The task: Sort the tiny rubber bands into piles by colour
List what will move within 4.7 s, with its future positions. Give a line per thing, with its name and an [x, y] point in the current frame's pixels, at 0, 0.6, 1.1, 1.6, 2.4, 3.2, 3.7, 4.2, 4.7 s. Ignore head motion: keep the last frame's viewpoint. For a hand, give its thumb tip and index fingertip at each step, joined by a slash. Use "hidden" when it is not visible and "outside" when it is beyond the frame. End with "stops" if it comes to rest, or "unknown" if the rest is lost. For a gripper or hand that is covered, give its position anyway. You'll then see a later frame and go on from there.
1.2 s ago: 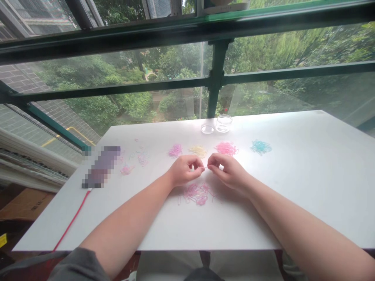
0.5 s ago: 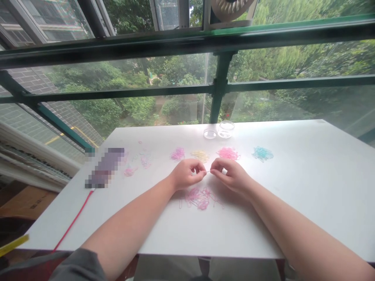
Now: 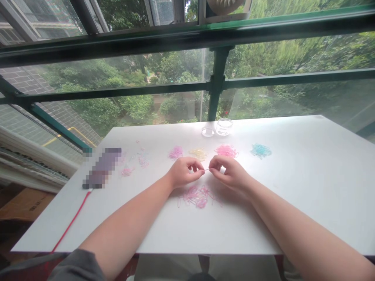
left hand: [203, 172]/[203, 172] [203, 174]/[204, 175] [195, 161]/[196, 161] [197, 163]/[196, 164] [201, 170]/[199, 171] [197, 163]/[197, 165] [202, 172]/[201, 174] [206, 176]/[203, 176] [205, 178]/[204, 178]
right hand: [213, 171]/[213, 172] [217, 164]/[218, 166] [213, 175]/[214, 177] [211, 177]/[212, 179] [212, 173]/[213, 177] [211, 174]/[213, 177] [212, 171]/[215, 177] [210, 174]/[211, 177] [214, 179]/[213, 179]

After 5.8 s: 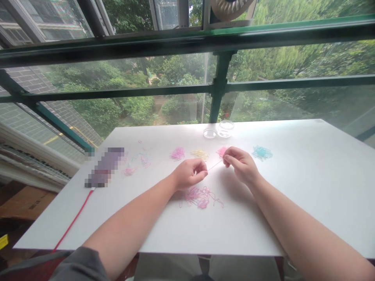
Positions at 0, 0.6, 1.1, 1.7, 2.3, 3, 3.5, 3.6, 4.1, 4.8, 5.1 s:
purple rubber band: [215, 165] [213, 169] [209, 167] [176, 154] [175, 153] hidden hidden hidden hidden hidden hidden
pink rubber band: hidden hidden hidden hidden hidden [207, 189] [208, 185] [208, 184] [207, 173] [204, 173] [201, 168]
left hand: [206, 174]/[204, 176] [204, 175]/[203, 176] [202, 172]/[201, 174] [174, 155]/[175, 155] [171, 152]/[176, 150] [190, 163]/[195, 161] [205, 186]/[207, 184] [205, 186]/[207, 186] [202, 176]/[202, 178] [200, 173]/[200, 175] [197, 163]/[195, 165]
right hand: [224, 159]/[226, 163] [221, 161]/[223, 166] [218, 165]/[220, 170] [218, 165]/[221, 169] [218, 166]/[220, 170] [214, 192]/[210, 191] [212, 187]/[213, 188] [212, 186]/[213, 187] [214, 175]/[214, 176] [207, 177]/[209, 179] [207, 178]/[211, 179]

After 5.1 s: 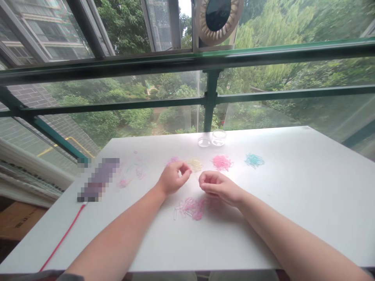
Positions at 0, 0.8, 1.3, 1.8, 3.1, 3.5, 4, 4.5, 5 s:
pink rubber band: [195, 177] [201, 183] [203, 177] [204, 180] [203, 180] [202, 179] [203, 181] [203, 179] [202, 183]
left hand: [191, 173]/[190, 175] [197, 185]/[194, 185] [202, 182]/[200, 182] [202, 183]/[199, 186] [202, 184]/[201, 185] [202, 181]/[198, 180] [202, 186]/[201, 184] stops
right hand: [201, 188]/[205, 188] [206, 184]/[209, 185] [206, 179]/[206, 175] [207, 174]/[210, 177] [203, 177]/[205, 182] [204, 176]/[206, 181] [205, 178]/[207, 182] [206, 175]/[208, 180] [204, 182]/[206, 184]

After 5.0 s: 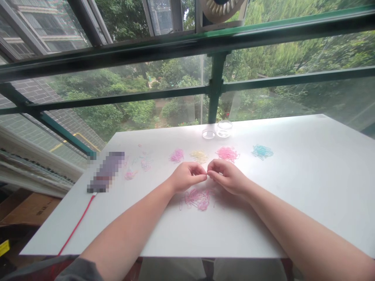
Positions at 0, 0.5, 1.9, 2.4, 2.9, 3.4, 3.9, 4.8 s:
pink rubber band: [207, 175] [209, 173] [207, 174] [206, 175] [207, 172] [209, 167] [210, 167] [208, 170]
left hand: [207, 178]/[205, 178] [206, 181]/[203, 180] [206, 179]/[202, 179] [207, 178]/[202, 178] [206, 176]/[201, 177] stops
right hand: [210, 174]/[211, 176] [214, 165]/[217, 169] [211, 171]/[213, 174] [208, 176]/[208, 176] [211, 171]/[211, 173] [217, 163]/[218, 166] [218, 164]/[218, 167] [218, 167]/[217, 170]

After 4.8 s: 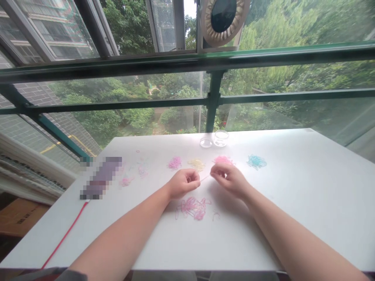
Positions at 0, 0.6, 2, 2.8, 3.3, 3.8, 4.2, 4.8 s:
pink rubber band: [205, 178] [226, 161] [226, 162] hidden hidden hidden hidden hidden
left hand: [201, 184]/[195, 185] [202, 186]/[199, 186] [202, 193]/[202, 193] stops
right hand: [215, 176]/[213, 179] [227, 162]/[226, 164] [231, 163]/[227, 162] [236, 159]/[232, 151] [234, 159]/[229, 153] [232, 159]/[228, 152] [234, 160]/[228, 152] [232, 161]/[230, 157]

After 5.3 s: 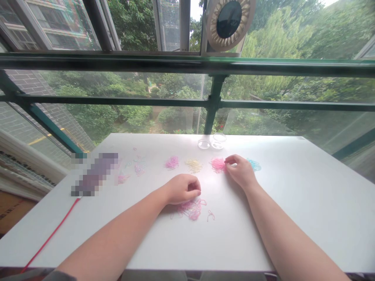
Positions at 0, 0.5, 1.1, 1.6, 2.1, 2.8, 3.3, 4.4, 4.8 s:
pink rubber band: hidden hidden hidden [206, 200] [204, 195] [202, 193] [204, 192] [202, 189] [202, 189]
right hand: [230, 165]/[226, 163] [234, 161]/[227, 158] [219, 171]/[220, 172] [212, 205]/[207, 202] [212, 196]/[208, 198] [208, 193]/[207, 195] [210, 190]/[208, 191] stops

